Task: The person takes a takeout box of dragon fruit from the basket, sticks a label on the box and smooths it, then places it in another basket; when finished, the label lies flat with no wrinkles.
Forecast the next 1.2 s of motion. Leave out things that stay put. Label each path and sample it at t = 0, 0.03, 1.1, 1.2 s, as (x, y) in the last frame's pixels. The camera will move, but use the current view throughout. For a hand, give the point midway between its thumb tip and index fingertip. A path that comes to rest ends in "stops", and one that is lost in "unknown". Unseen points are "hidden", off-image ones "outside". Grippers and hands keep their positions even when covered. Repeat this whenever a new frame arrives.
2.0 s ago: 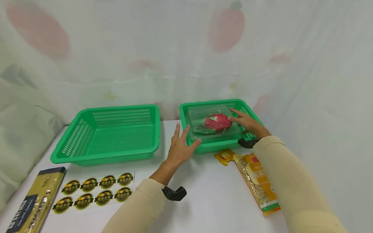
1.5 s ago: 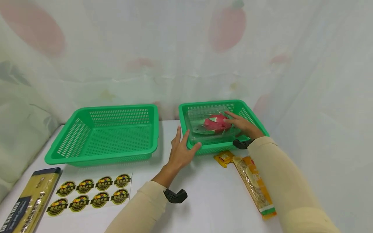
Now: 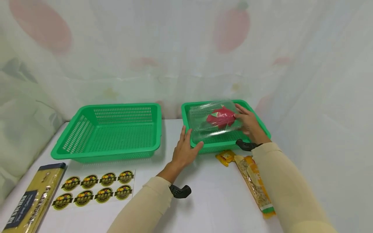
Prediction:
clear plastic box of dragon fruit: (215, 118) (216, 118) (222, 114) (219, 116)
left hand: (192, 135) (193, 135) (186, 112) (184, 109)
right hand: (232, 109) (233, 109) (246, 103) (243, 104)

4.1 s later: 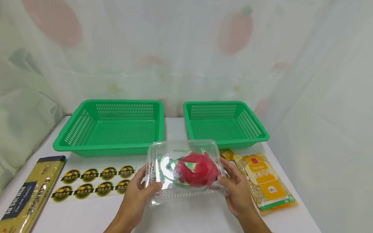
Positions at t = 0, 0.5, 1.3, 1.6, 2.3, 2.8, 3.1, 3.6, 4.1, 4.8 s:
left hand: (152, 173) (153, 177) (155, 178) (150, 177) (125, 171) (89, 163) (74, 165) (60, 171) (63, 175) (65, 176)

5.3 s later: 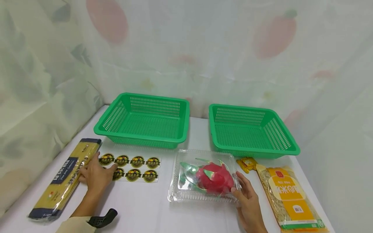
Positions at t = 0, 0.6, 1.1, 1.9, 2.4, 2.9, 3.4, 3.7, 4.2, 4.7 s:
sheet of round stickers: (128, 168) (129, 167) (131, 165) (132, 165) (136, 168) (136, 169) (135, 170) stops
right hand: (230, 179) (230, 179) (230, 178) (239, 162) (212, 141) (164, 130) (125, 133) (116, 138) (110, 146) (109, 150)

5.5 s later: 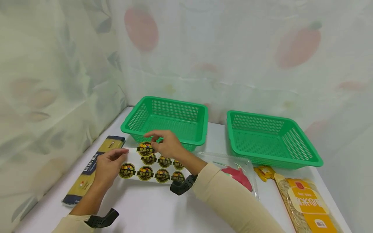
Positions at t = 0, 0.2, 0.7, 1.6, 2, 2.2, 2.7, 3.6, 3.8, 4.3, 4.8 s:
round black and gold label: (146, 149) (150, 150) (160, 152) (177, 152) (185, 153) (189, 154) (198, 155) (210, 157) (213, 157) (220, 161) (222, 165)
left hand: (122, 153) (121, 154) (123, 156) (134, 144) (154, 141) (167, 142) (189, 147) (203, 150) (206, 151) (212, 155) (215, 160)
right hand: (143, 141) (147, 141) (157, 142) (174, 142) (182, 143) (185, 144) (196, 144) (209, 152) (212, 153) (218, 157) (221, 162)

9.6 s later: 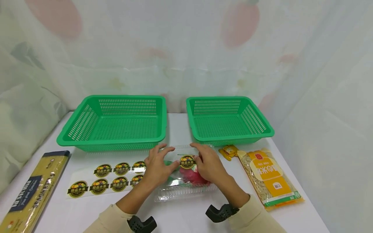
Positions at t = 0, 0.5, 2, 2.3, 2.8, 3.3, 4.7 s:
left hand: (173, 156) (174, 151) (155, 159) (155, 163) (156, 164) (157, 165) (141, 153)
right hand: (189, 151) (181, 155) (210, 161) (210, 163) (210, 163) (210, 163) (216, 166)

